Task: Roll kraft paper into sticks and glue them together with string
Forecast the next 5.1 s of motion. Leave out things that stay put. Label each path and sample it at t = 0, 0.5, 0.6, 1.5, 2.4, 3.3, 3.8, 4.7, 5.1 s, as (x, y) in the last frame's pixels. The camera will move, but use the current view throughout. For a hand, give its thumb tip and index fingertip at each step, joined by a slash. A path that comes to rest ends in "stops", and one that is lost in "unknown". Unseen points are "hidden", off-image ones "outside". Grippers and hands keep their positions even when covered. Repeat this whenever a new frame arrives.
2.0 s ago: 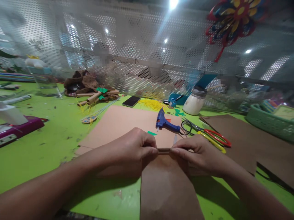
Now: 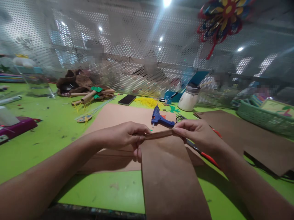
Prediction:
brown kraft paper strip: (171, 176) (169, 167) (175, 167) (157, 181) (152, 174) (153, 177) (148, 176) (151, 170) (152, 168)
left hand: (153, 140)/(151, 145) (152, 138)/(148, 141) (153, 140)/(150, 142) (154, 130)/(154, 141) (153, 137)/(150, 140) (158, 139)/(149, 151) (159, 146)/(151, 151) (152, 147)/(152, 155) (154, 142)/(150, 154)
right hand: (174, 131)/(174, 135) (184, 119)/(175, 127) (187, 119)/(174, 121) (159, 154)/(159, 158) (166, 142)/(162, 142) (161, 145)/(162, 151) (166, 147)/(154, 149) (163, 145)/(163, 153) (166, 145)/(165, 151)

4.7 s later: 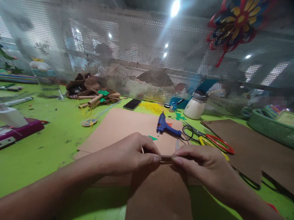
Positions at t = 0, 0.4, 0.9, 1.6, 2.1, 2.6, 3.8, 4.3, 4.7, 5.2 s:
brown kraft paper strip: (159, 189) (160, 187) (163, 186) (165, 191) (163, 193) (163, 199) (189, 208) (170, 213) (161, 194) (157, 198)
left hand: (160, 162)/(160, 170) (163, 156)/(157, 168) (157, 161)/(158, 167) (166, 158)/(153, 170) (160, 156)/(154, 165) (155, 154)/(143, 161) (177, 189)/(177, 189) (174, 170)/(171, 173) (162, 151)/(159, 152) (165, 148)/(158, 163)
right hand: (173, 161)/(172, 170) (176, 160)/(174, 167) (176, 159)/(174, 166) (171, 158)/(170, 168) (174, 155)/(176, 164) (173, 153)/(181, 163) (188, 166)/(183, 165) (170, 164)/(169, 173) (173, 157)/(167, 153) (172, 161)/(163, 159)

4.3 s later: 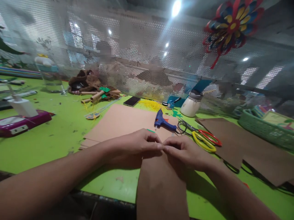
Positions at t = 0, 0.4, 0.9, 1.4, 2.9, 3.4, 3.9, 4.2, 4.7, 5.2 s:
brown kraft paper strip: (162, 184) (156, 172) (153, 173) (153, 173) (153, 167) (154, 167) (157, 169) (158, 173) (158, 174) (154, 177)
left hand: (166, 151)/(165, 155) (157, 139)/(155, 140) (160, 136)/(155, 149) (160, 142)/(154, 152) (157, 141)/(158, 151) (159, 143)/(158, 152) (152, 149)/(152, 154) (152, 147)/(151, 152) (146, 142)/(146, 147) (156, 148)/(153, 153)
right hand: (164, 149)/(163, 157) (166, 144)/(162, 142) (165, 147)/(158, 144) (165, 147)/(158, 144) (166, 144)/(161, 145) (167, 142)/(165, 146) (166, 143)/(167, 149) (166, 146)/(169, 151) (169, 143)/(174, 147) (163, 148)/(167, 156)

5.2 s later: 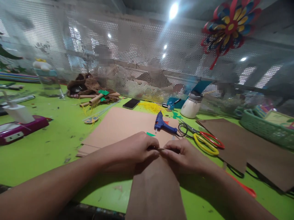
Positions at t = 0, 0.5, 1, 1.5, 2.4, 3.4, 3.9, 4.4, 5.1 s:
brown kraft paper strip: (155, 185) (153, 185) (153, 181) (161, 182) (165, 190) (155, 184) (157, 181) (157, 178) (157, 176)
left hand: (156, 154)/(154, 159) (154, 155)/(151, 160) (151, 145)/(150, 151) (154, 145)/(156, 148) (163, 139)/(162, 150) (160, 145)/(149, 155) (161, 147)/(157, 157) (156, 155)/(151, 158) (159, 153)/(152, 160)
right hand: (164, 153)/(168, 162) (162, 155)/(167, 163) (168, 148)/(167, 154) (183, 130)/(169, 132) (165, 149)/(164, 154) (166, 150)/(160, 149) (168, 149)/(162, 148) (168, 152)/(164, 151) (169, 151)/(167, 151)

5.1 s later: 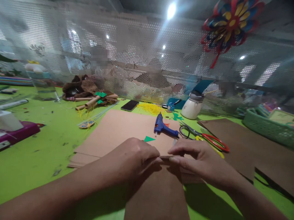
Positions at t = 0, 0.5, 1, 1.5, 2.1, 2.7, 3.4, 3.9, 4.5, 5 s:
brown kraft paper strip: (158, 189) (160, 189) (158, 190) (159, 190) (157, 195) (154, 209) outside (171, 218) (167, 215) outside
left hand: (159, 162)/(152, 169) (163, 160)/(158, 170) (159, 163)/(159, 168) (150, 157)/(149, 164) (149, 156)/(145, 163) (156, 159)/(156, 163) (152, 160)/(142, 163) (155, 159)/(152, 163) (154, 151)/(153, 155) (168, 171)/(167, 170)
right hand: (171, 159)/(168, 159) (174, 159)/(172, 165) (171, 162)/(169, 163) (173, 157)/(174, 164) (171, 157)/(171, 162) (166, 160)/(167, 165) (169, 159)/(172, 162) (172, 151)/(176, 155) (172, 146)/(177, 153) (178, 171)/(169, 165)

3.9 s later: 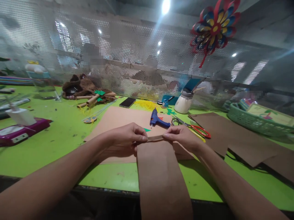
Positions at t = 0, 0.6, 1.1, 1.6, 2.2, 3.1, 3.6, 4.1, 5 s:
brown kraft paper strip: (161, 179) (159, 178) (173, 176) (147, 166) (145, 173) (151, 166) (154, 166) (151, 165) (149, 162)
left hand: (150, 142)/(148, 146) (149, 136)/(149, 140) (158, 145)/(158, 148) (160, 146)/(162, 151) (153, 138)/(149, 143) (150, 126)/(148, 138) (153, 140)/(151, 148) (151, 140)/(150, 147) (150, 140)/(155, 142)
right hand: (163, 136)/(167, 140) (163, 133)/(167, 138) (165, 145)/(159, 142) (165, 141)/(165, 143) (153, 137)/(154, 137) (163, 139)/(157, 138) (162, 141)/(154, 140) (162, 143)/(156, 139) (160, 140)/(157, 143)

